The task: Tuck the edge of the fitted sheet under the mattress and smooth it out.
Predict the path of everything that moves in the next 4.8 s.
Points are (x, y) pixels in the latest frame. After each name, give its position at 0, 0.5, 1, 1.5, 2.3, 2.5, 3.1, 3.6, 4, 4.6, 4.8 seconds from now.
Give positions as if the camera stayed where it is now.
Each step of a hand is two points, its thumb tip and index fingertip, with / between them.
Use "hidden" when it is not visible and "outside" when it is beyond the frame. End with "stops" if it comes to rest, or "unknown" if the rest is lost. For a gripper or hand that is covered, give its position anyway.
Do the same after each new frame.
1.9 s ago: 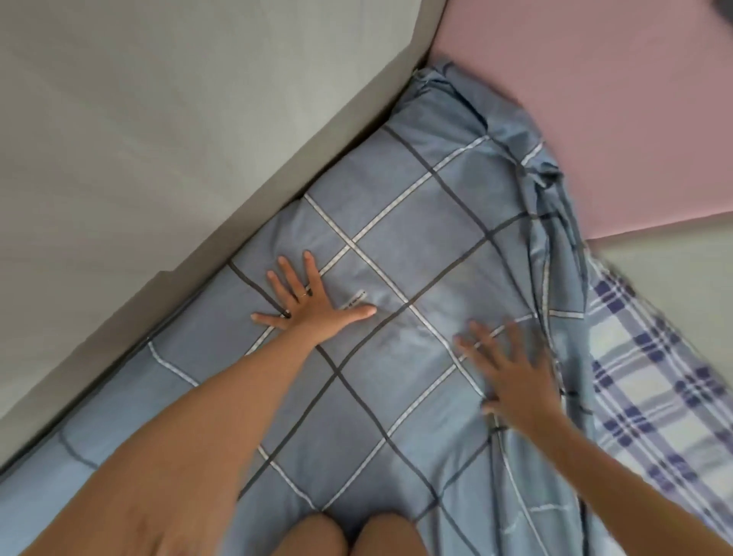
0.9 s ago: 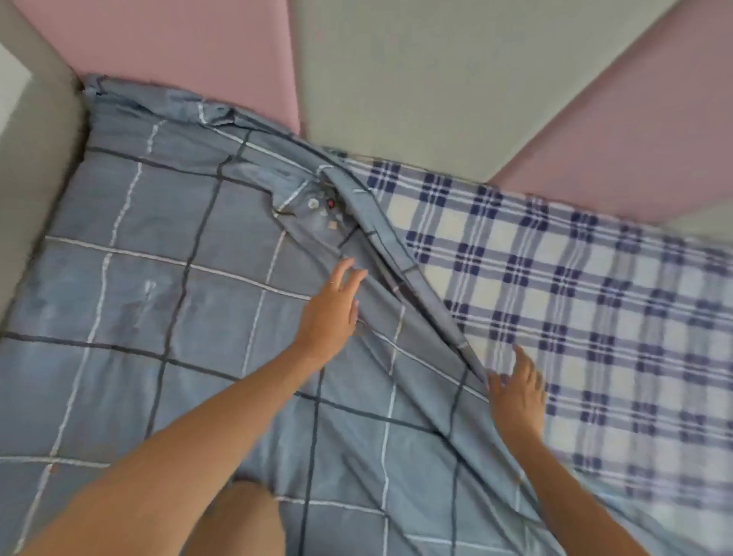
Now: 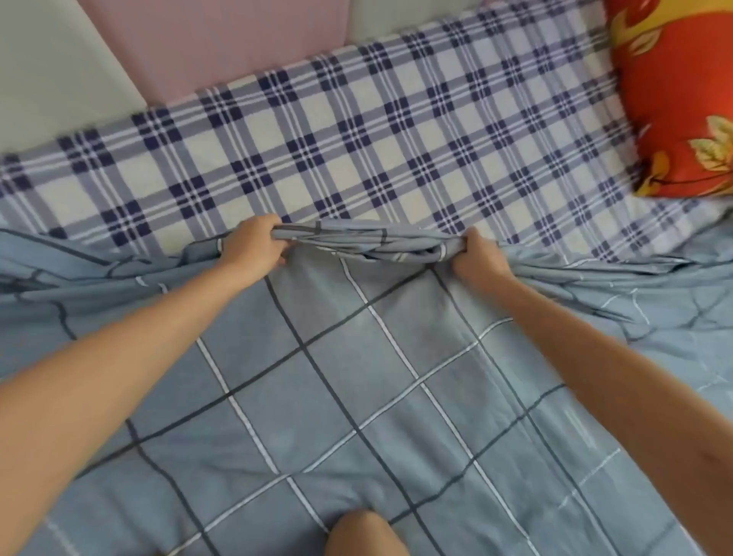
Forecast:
blue-gray grid-pattern bed sheet: (366, 395) (315, 308) (252, 335) (263, 299) (312, 277) (327, 242) (489, 273) (517, 283) (546, 222) (522, 304) (523, 298)
left hand: (283, 236)/(286, 242) (282, 177)/(285, 110) (205, 329)/(159, 259) (272, 215)/(169, 218) (280, 222)/(197, 213) (377, 208)/(387, 172) (468, 185)/(441, 144) (460, 166)/(468, 162) (446, 97)/(459, 96) (492, 196)/(472, 181) (512, 216)/(501, 218)
right hand: (462, 254)/(460, 247) (426, 143)/(436, 145) (276, 296)/(250, 257) (327, 295)/(308, 257) (391, 188)/(398, 155) (400, 162)/(401, 157) (535, 221)/(536, 198) (597, 236)/(584, 227) (644, 139)/(633, 141) (624, 262)/(609, 263) (570, 204)/(570, 195)

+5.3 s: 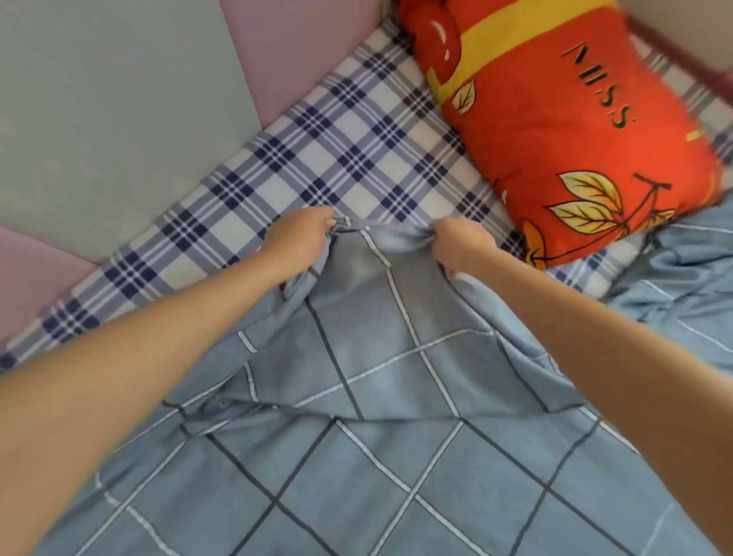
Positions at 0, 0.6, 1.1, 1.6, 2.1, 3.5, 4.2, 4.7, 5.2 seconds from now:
blue-gray grid-pattern bed sheet: (389, 413) (398, 377) (391, 348) (384, 296) (403, 282) outside stops
orange pillow with leaf print: (555, 115) (555, 115) (555, 115) (555, 115) (555, 115) outside hidden hidden outside
left hand: (320, 215)/(318, 235) (366, 334)/(351, 276) (351, 259)/(327, 209) (375, 211)/(311, 161) (378, 187)/(307, 161) outside unknown
right hand: (442, 240)/(436, 246) (448, 343)/(452, 304) (409, 272)/(446, 248) (403, 238)/(404, 235) (399, 231)/(377, 201) outside unknown

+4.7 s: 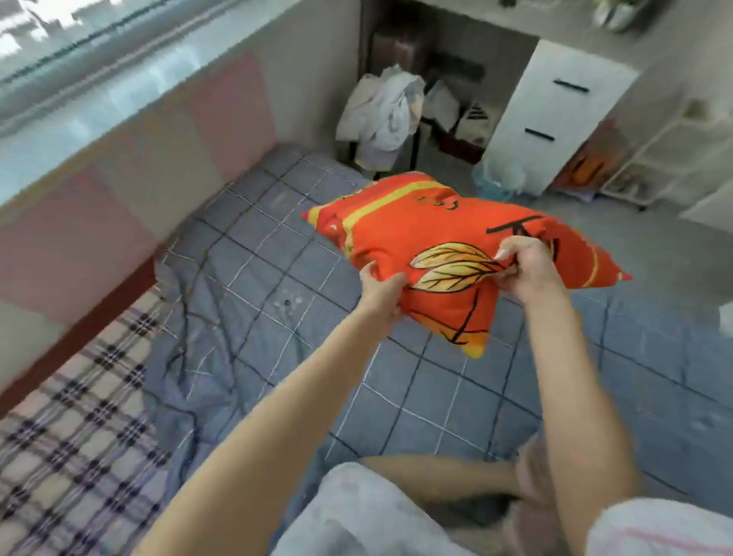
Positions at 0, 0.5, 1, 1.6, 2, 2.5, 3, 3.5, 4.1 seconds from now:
blue-gray grid-pattern bed sheet: (401, 378) (401, 378) (209, 414) (210, 529) (238, 541) outside outside outside outside
orange pillow with leaf print: (447, 246) (468, 327) (468, 327) hidden hidden hidden hidden hidden hidden
left hand: (414, 285)/(393, 269) (255, 390)/(257, 377) outside outside outside outside outside outside outside
right hand: (501, 266)/(514, 265) (349, 332)/(347, 341) (173, 470)/(168, 465) (207, 495)/(197, 506) (236, 501)/(251, 483) (209, 555)/(193, 541) outside (54, 546)/outside (142, 484)/(139, 484)

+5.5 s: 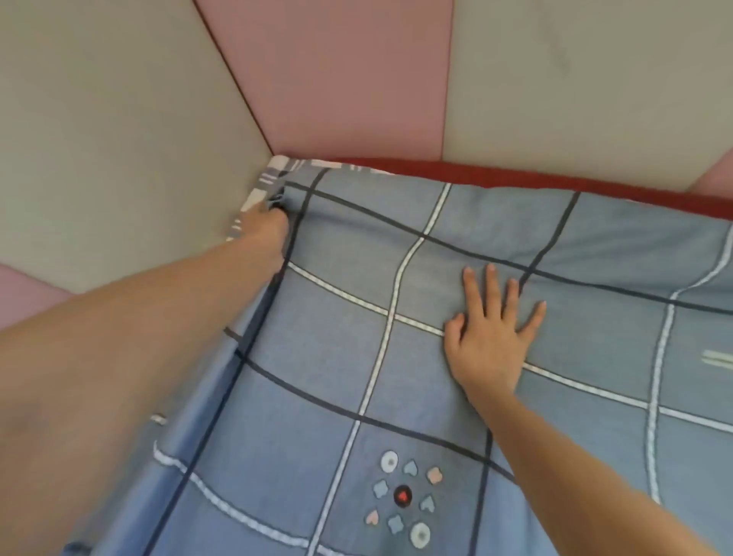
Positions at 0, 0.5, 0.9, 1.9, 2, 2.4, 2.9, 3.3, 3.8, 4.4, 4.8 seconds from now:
blue-gray grid-pattern bed sheet: (418, 373) (386, 335) (390, 349) (372, 291) (373, 295) (378, 316) (380, 382) outside outside outside hidden
left hand: (273, 215)/(277, 209) (292, 161)/(299, 180) (322, 224)/(328, 229) (254, 129)/(246, 112) (278, 137)/(259, 120) (345, 324)/(368, 272) (364, 421)/(360, 375) outside outside outside unknown
right hand: (461, 318)/(471, 274) (449, 311)/(451, 264) (450, 310)/(453, 265) (450, 310)/(451, 264) (450, 308)/(451, 263) (448, 313)/(444, 266) (436, 306)/(440, 261) outside outside outside outside

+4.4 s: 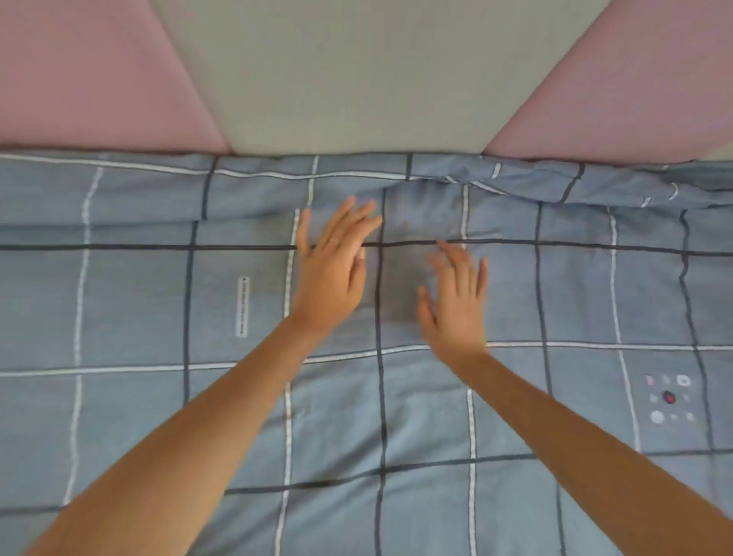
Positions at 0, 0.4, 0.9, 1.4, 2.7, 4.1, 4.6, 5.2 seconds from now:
blue-gray grid-pattern bed sheet: (372, 355) (82, 371) outside outside outside outside outside outside
left hand: (359, 249)/(372, 214) outside outside outside outside outside outside outside
right hand: (424, 290)/(428, 254) (125, 314)/(118, 252) outside outside outside outside outside outside

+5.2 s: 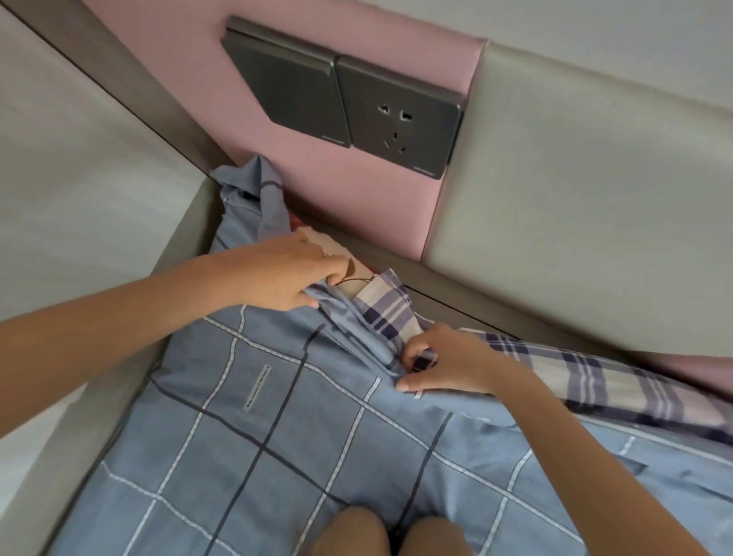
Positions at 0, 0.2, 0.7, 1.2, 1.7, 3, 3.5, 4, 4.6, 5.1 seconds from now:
blue-gray grid-pattern bed sheet: (315, 413) (315, 410) (329, 411) (327, 416) (301, 421) (267, 418) (265, 423) (262, 412) (271, 381) (322, 364)
purple and white plaid mattress pad: (561, 373) (572, 378) (669, 401) (617, 362) (583, 368) (531, 380) (554, 360) hidden hidden hidden
left hand: (319, 303)/(330, 284) (327, 284)/(333, 284) (372, 268)/(344, 287) (330, 337)/(300, 319) (322, 302)/(305, 284) (254, 214)/(244, 225) (196, 254)/(186, 269) (192, 203)/(193, 221) (220, 245)/(240, 222) (260, 208)/(253, 222)
right hand: (396, 384)/(408, 376) (396, 391)/(390, 345) (450, 366)/(438, 350) (456, 299)/(455, 286) (338, 304)/(349, 323) (387, 336)/(391, 351) unknown

